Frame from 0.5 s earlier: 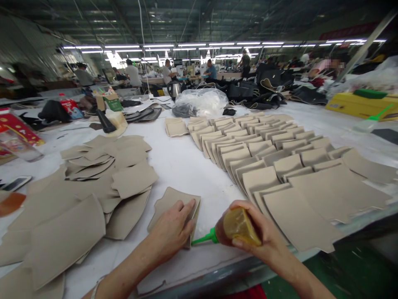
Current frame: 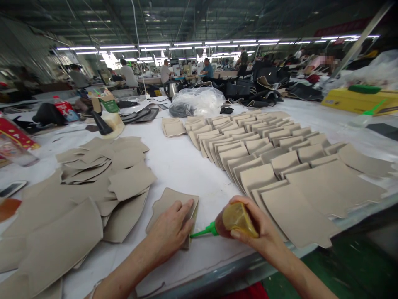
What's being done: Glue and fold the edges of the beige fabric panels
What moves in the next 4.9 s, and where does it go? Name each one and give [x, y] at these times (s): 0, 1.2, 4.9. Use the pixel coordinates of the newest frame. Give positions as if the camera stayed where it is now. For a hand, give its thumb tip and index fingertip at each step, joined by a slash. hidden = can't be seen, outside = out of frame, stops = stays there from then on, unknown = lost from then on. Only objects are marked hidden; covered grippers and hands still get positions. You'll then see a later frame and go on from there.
amber glue bottle with green nozzle: [233, 222] [234, 198] hidden
beige fabric panel: [175, 214] [174, 214] [171, 134]
beige fabric panel: [132, 180] [132, 180] [157, 218]
left hand: [190, 218]/[194, 202] [188, 215]/[196, 201] [184, 233]/[173, 209]
right hand: [232, 232]/[233, 205] [230, 204]/[235, 186] unknown

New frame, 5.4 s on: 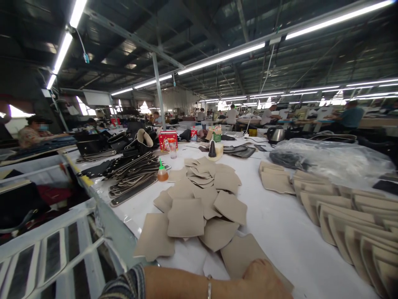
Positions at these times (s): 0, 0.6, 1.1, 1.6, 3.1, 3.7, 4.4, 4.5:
beige fabric panel: [254, 264] [257, 272] [256, 272] [257, 273] [258, 275] stops
left hand: outside [276, 286]/[285, 288] [280, 285]/[291, 290] [280, 290]/[293, 284] [284, 294]/[301, 295] [286, 298]/[297, 291] stops

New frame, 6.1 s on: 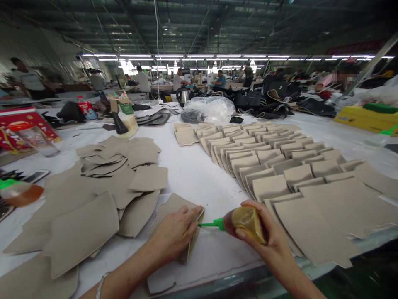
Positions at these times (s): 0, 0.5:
amber glue bottle with green nozzle: [242, 224] [238, 242]
right hand: [238, 229]/[243, 209] [237, 241]/[240, 217]

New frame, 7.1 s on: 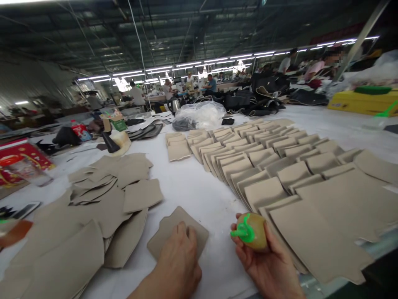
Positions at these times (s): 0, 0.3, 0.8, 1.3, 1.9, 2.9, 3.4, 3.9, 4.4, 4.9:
amber glue bottle with green nozzle: [252, 232] [249, 230] [246, 226] [230, 221] [226, 217] [227, 221] [223, 243] [219, 254] [224, 244] [223, 251]
beige fabric panel: [178, 238] [174, 232] [172, 229] [170, 229] stops
left hand: [188, 264]/[195, 243] [181, 241]/[191, 229] [184, 226]/[192, 214] [182, 226]/[195, 224] [186, 230]/[193, 231] [183, 231]/[194, 221] [183, 234]/[193, 221] [184, 235]/[191, 221] [184, 235]/[191, 221] [184, 232]/[194, 220]
right hand: [261, 224]/[247, 217] [259, 225]/[249, 217] [250, 224]/[249, 207] [224, 224]/[233, 200] [219, 222]/[228, 201] [222, 225]/[229, 206] [220, 242]/[225, 220] [217, 253]/[222, 227] [220, 250]/[226, 224] [221, 252]/[225, 225]

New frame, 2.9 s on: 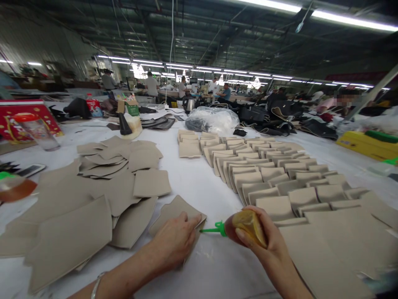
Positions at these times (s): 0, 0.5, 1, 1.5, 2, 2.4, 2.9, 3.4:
amber glue bottle with green nozzle: [243, 228] [238, 248] [234, 257] [239, 249] [237, 255] [243, 242] [249, 232] [249, 232]
right hand: [239, 230]/[245, 214] [236, 245]/[239, 226] [234, 256]/[237, 232] [237, 254]/[242, 230] [236, 256]/[240, 231] [239, 242]/[246, 220] [243, 235]/[252, 217] [245, 232]/[253, 216]

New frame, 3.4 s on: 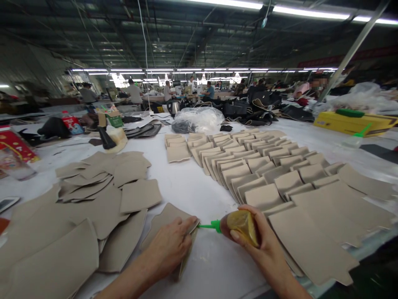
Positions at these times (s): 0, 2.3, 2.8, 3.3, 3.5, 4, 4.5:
amber glue bottle with green nozzle: [238, 227] hidden hidden [256, 231] [255, 234] stops
beige fabric panel: [170, 233] [177, 154] stops
beige fabric panel: [141, 195] [141, 195] [142, 193] [167, 217] [170, 226] stops
left hand: [186, 234]/[198, 221] [166, 163]/[164, 162] [151, 209]/[151, 197] [180, 224]/[183, 220] [181, 256]/[185, 235] [174, 260]/[182, 245] [175, 257]/[182, 243]

